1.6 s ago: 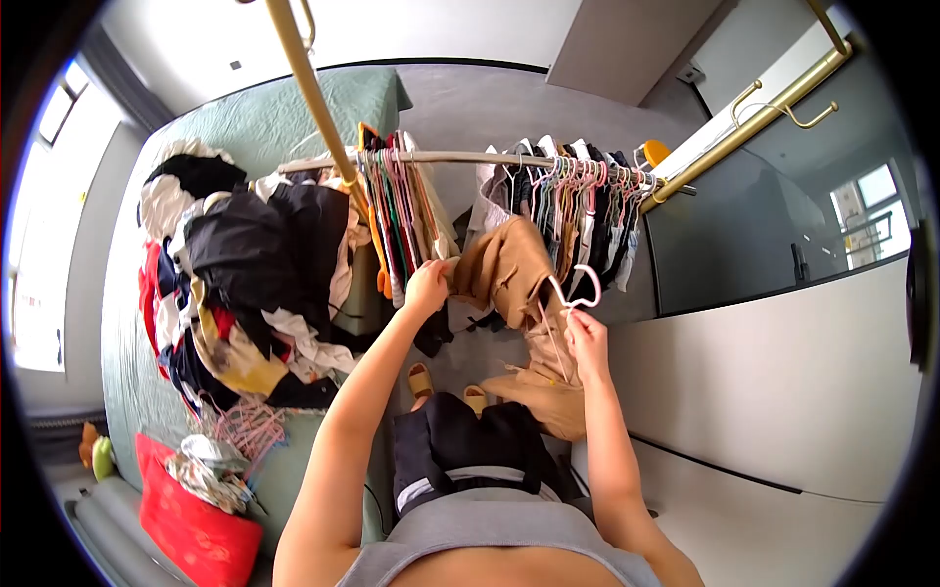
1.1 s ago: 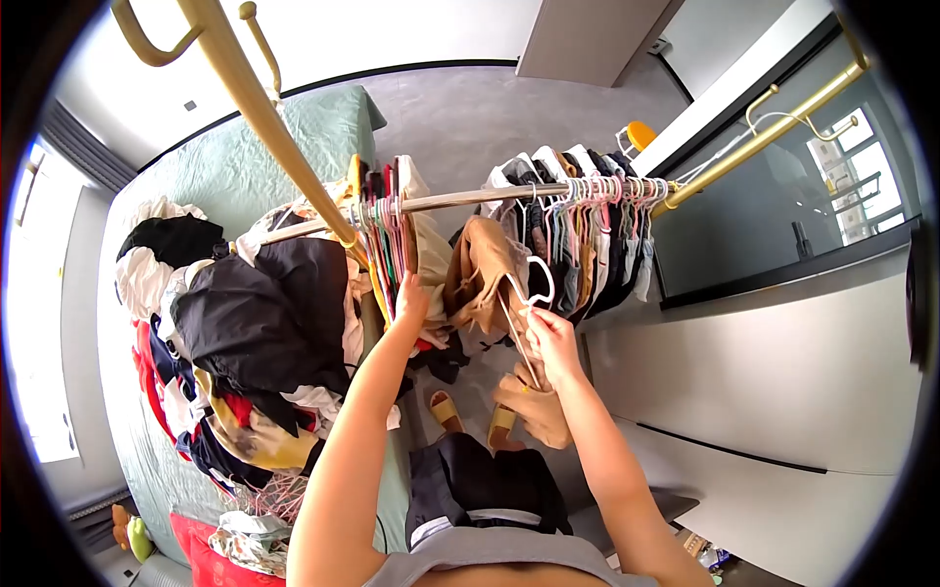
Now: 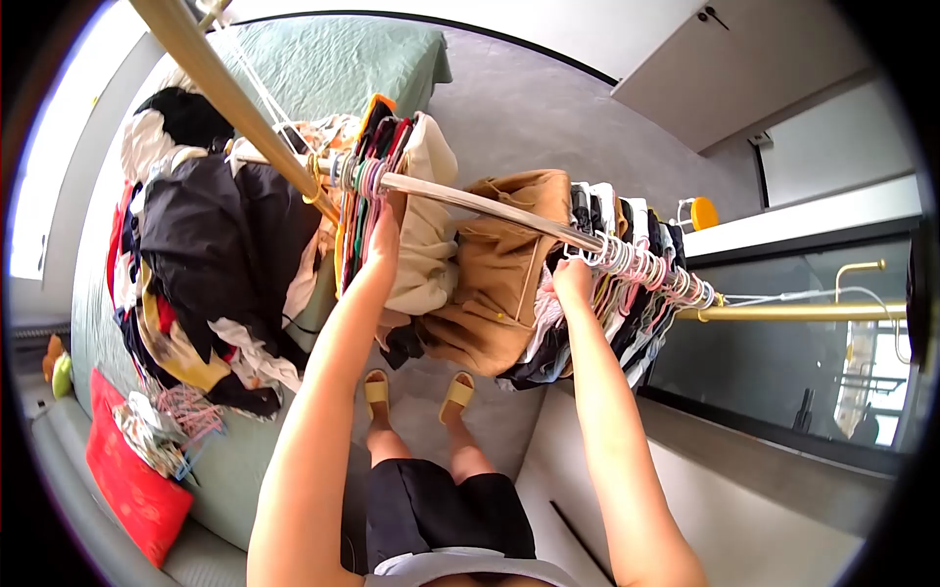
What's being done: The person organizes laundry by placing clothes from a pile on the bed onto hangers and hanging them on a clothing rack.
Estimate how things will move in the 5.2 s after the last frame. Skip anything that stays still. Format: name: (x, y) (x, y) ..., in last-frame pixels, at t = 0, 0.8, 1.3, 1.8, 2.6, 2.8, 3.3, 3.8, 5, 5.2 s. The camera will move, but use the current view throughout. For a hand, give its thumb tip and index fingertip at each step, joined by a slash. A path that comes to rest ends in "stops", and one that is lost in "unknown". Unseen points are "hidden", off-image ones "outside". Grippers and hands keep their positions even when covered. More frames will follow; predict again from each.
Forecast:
brown trousers: (496, 276) (425, 309) stops
pale pink hanger: (555, 264) (518, 262) (518, 262) (518, 262) hidden hidden hidden hidden hidden hidden
gray ribbed knit garment: (399, 345) (399, 345) (389, 338) (366, 396) (241, 499) (210, 486) (174, 480) (155, 464) (209, 485) (208, 486)
left hand: (399, 216)/(406, 189) (363, 429)/(362, 422) (354, 413)/(355, 406) (356, 440)/(336, 426) (202, 539)/(204, 523) (160, 541)/(164, 532) (131, 529)/(130, 509) (180, 513)/(184, 510) (188, 530)/(187, 523) (189, 526)/(188, 523)
right hand: (561, 260)/(556, 276) (388, 395)/(384, 386) (387, 344)/(386, 324) (374, 398)/(372, 393) (243, 501)/(237, 495) (206, 454)/(198, 452) (157, 475)/(179, 489) (131, 454)/(130, 472) (206, 465)/(210, 455) (193, 426)/(196, 421)

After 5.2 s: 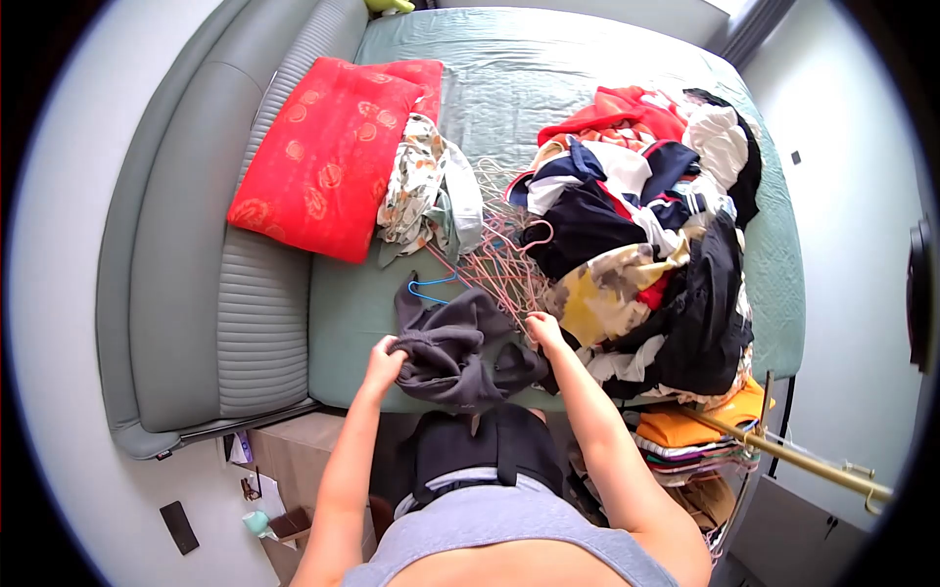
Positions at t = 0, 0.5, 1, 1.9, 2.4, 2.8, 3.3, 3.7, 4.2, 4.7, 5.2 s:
gray ribbed knit garment: (458, 352) (448, 335) (441, 349) (432, 371) (446, 366) (442, 367) (455, 339) (467, 361) (481, 382) (449, 353) (510, 392)
pink plastic hanger: (517, 257) (504, 256) (518, 300) (557, 359) (576, 363) (564, 348) (520, 426) (526, 426) (567, 432) (542, 386) (545, 384)
left hand: (406, 352)/(407, 348) (400, 353)/(397, 359) (386, 332)/(390, 331) (379, 333)/(384, 330) (400, 322)/(406, 318) (403, 324)/(408, 322) (422, 274)/(420, 265) (450, 298)/(444, 285) (517, 347)/(503, 319) (475, 320)/(455, 301) (476, 344)/(472, 326)
right hand: (525, 320)/(524, 315) (500, 249)/(507, 251) (531, 294)/(527, 284) (580, 331)/(575, 329) (597, 356)/(593, 341) (596, 343)/(592, 327) (539, 406)/(544, 407) (536, 390)/(538, 387) (602, 357)/(612, 353) (449, 398)/(462, 372) (586, 443)/(602, 436)

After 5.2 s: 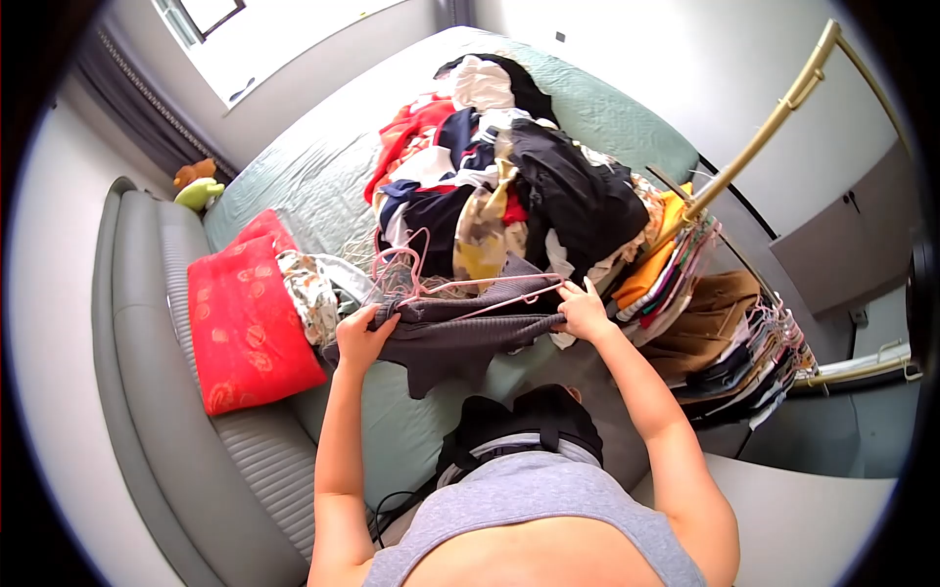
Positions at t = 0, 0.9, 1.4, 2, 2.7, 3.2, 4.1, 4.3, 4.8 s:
gray ribbed knit garment: (455, 338) (656, 353) (675, 398) (707, 393) (689, 314) (710, 301) (711, 322) (713, 308) (713, 308)
pink plastic hanger: (448, 296) (721, 349) (742, 375) (766, 386) (747, 275) (759, 289) (761, 296) (753, 294) hidden
left hand: (393, 318)/(382, 310) (654, 318)/(661, 305) (707, 329)/(717, 317) (700, 336)/(703, 332) (713, 284)/(717, 284) (711, 273)/(714, 273) (682, 304)/(684, 302) (626, 279)/(625, 273) (578, 222)/(573, 217)
right hand: (557, 330)/(564, 315) (715, 352)/(713, 351) (742, 377)/(736, 378) (755, 398)/(747, 398) (732, 290)/(726, 288) (752, 295)/(746, 293) (745, 304)/(744, 314) (699, 285)/(699, 295) (626, 274)/(626, 278)

